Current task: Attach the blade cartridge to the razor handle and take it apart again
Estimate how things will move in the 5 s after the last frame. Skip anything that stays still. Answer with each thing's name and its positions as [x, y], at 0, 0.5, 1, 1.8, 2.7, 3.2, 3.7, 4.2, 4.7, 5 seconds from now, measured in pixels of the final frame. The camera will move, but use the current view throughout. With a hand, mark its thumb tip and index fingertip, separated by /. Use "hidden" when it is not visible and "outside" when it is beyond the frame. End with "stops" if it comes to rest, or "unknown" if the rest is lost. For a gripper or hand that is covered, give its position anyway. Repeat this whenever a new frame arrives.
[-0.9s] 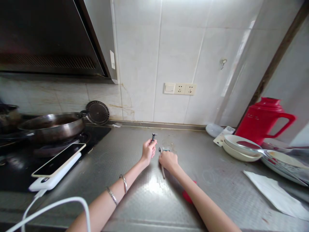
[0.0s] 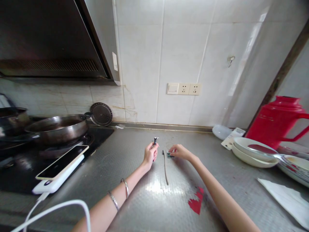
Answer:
black and silver razor handle: [155, 143] [155, 143] [155, 143] [155, 144] [161, 148] [162, 149] [162, 149] [163, 149] [163, 149] [160, 147]
teal and black blade cartridge: [170, 153] [170, 154] [170, 153] [164, 150] [164, 140] [163, 141] [163, 141] [164, 142] [163, 141] [163, 137]
left hand: [159, 144]/[157, 148] [159, 144]/[157, 147] [158, 143]/[158, 147] [160, 145]/[158, 148] [165, 151]/[162, 150] [166, 152]/[163, 151] [166, 152]/[163, 151] [166, 152]/[163, 152] [166, 150]/[164, 150] [162, 146]/[163, 144]
right hand: [171, 154]/[169, 154] [172, 154]/[170, 155] [172, 153]/[170, 155] [167, 152]/[163, 153] [168, 141]/[165, 140] [168, 142]/[163, 141] [167, 142]/[163, 141] [168, 142]/[164, 143] [167, 141]/[163, 141] [171, 136]/[169, 134]

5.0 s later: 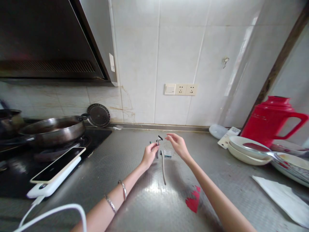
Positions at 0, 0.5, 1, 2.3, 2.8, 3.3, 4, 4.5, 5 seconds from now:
black and silver razor handle: [157, 148] [157, 148] [158, 158] [157, 161] stops
teal and black blade cartridge: [160, 137] [158, 135] [155, 151] [157, 151] stops
teal and black blade cartridge: [151, 142] [151, 142] [151, 142] [151, 142] [152, 141] [159, 146] [160, 148] [167, 148] [167, 153]
left hand: [160, 146]/[160, 144] [158, 143]/[161, 143] [144, 141]/[146, 141] [151, 146]/[150, 141] [152, 144]/[153, 138] [160, 151]/[160, 142] [159, 153]/[160, 145] [157, 154]/[160, 151] [159, 160]/[154, 164]
right hand: [168, 136]/[166, 135] [156, 151]/[157, 155] [159, 158]/[162, 163] [174, 148]/[174, 152] [172, 146]/[171, 149] [161, 147]/[161, 146] [159, 150]/[159, 149] [169, 148]/[168, 149] [170, 153]/[169, 153]

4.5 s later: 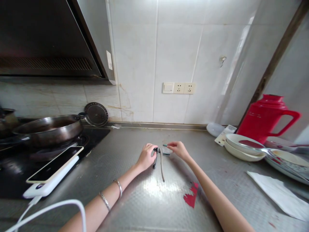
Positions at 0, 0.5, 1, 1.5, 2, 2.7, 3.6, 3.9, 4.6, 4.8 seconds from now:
black and silver razor handle: [155, 160] [156, 159] [156, 157] [156, 159] [155, 160] [197, 153] [201, 160] stops
white toothbrush: [161, 165] [161, 165] [161, 165] [161, 165] [161, 165] [163, 164] [176, 155] [181, 155] [210, 162] [210, 162]
teal and black blade cartridge: [155, 150] [156, 149] [156, 149] [155, 149] [154, 149] [193, 147] [196, 150] stops
left hand: [155, 152]/[159, 149] [158, 158]/[153, 162] [156, 159]/[153, 163] [150, 148]/[148, 154] [144, 146]/[142, 152] [163, 162]/[158, 165] [175, 159]/[172, 159] [182, 159]/[177, 159] [165, 156]/[164, 145] [165, 155]/[166, 147]
right hand: [167, 146]/[167, 146] [169, 151]/[167, 151] [167, 151]/[167, 152] [165, 149]/[165, 149] [156, 157]/[154, 155] [198, 155]/[196, 152] [175, 151]/[174, 154] [178, 153]/[176, 153] [206, 156]/[207, 160] [205, 157]/[206, 161]

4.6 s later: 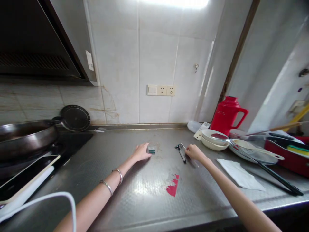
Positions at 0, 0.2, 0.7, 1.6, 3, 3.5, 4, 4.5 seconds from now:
clear plastic cartridge case: [152, 150] [152, 150] [158, 151] [188, 148] [192, 152] stops
teal and black blade cartridge: [152, 151] [152, 150] [158, 151] [188, 148] [192, 152] stops
left hand: [150, 155]/[149, 145] [150, 154]/[151, 147] [158, 157]/[158, 146] [153, 153]/[153, 146] [134, 150]/[135, 147] [132, 148]/[132, 144] [124, 151]/[123, 145] [122, 156]/[123, 154]
right hand: [186, 151]/[187, 154] [185, 152]/[186, 155] [178, 153]/[174, 143] [191, 153]/[186, 146] [195, 155]/[187, 148] [189, 149]/[184, 144] [171, 153]/[166, 152] [169, 156]/[165, 155]

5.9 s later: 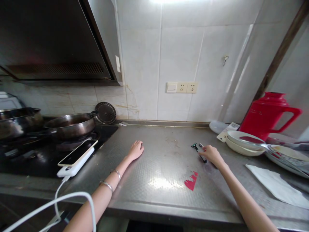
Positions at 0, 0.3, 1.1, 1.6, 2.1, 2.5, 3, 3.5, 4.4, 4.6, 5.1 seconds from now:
black and silver razor handle: [200, 154] [200, 154] [179, 139] [167, 141] [160, 151] [158, 150] stops
white toothbrush: [208, 155] [208, 155] [208, 155] [208, 155] [208, 155] [208, 155] [209, 156] [210, 156] [167, 151] stops
teal and black blade cartridge: [194, 146] [194, 145] [174, 132] [163, 136] [159, 141] stops
left hand: [143, 147]/[144, 144] [143, 147]/[143, 144] [164, 140]/[164, 143] [171, 139]/[167, 147] [161, 146]/[159, 150] [159, 147]/[157, 148] [159, 149]/[156, 151] stops
right hand: [201, 152]/[202, 151] [202, 153]/[202, 155] [181, 142]/[181, 142] [169, 144]/[170, 145] [170, 146]/[172, 151] [172, 147]/[172, 150] [199, 146]/[199, 147] [208, 154]/[214, 159] [167, 150]/[169, 153] [165, 150]/[167, 153] [164, 150]/[166, 153]

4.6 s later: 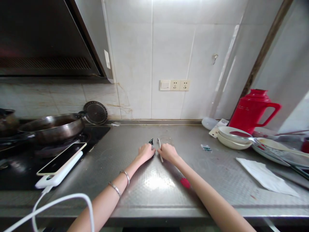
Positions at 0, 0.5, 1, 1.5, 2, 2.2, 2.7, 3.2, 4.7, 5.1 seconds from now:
clear plastic cartridge case: [206, 148] [206, 148] [206, 148] [206, 148] [207, 147] [207, 147] [198, 143] [166, 144] [163, 146] [164, 146]
teal and black blade cartridge: [207, 148] [207, 148] [207, 148] [207, 148] [207, 147] [207, 147] [198, 143] [166, 144] [163, 146] [164, 146]
left hand: [154, 149]/[152, 152] [155, 149]/[152, 151] [153, 145]/[150, 150] [141, 135]/[139, 141] [143, 136]/[141, 141] [143, 136]/[142, 142] [144, 138]/[143, 143] [144, 139]/[143, 145] [156, 150]/[153, 154] [155, 152]/[153, 155]
right hand: [159, 149]/[162, 152] [158, 150]/[161, 153] [169, 142]/[170, 144] [207, 145]/[208, 140] [205, 150]/[206, 143] [205, 149]/[206, 143] [196, 146]/[197, 138] [164, 147]/[166, 138] [163, 146]/[164, 142] [168, 141]/[168, 143]

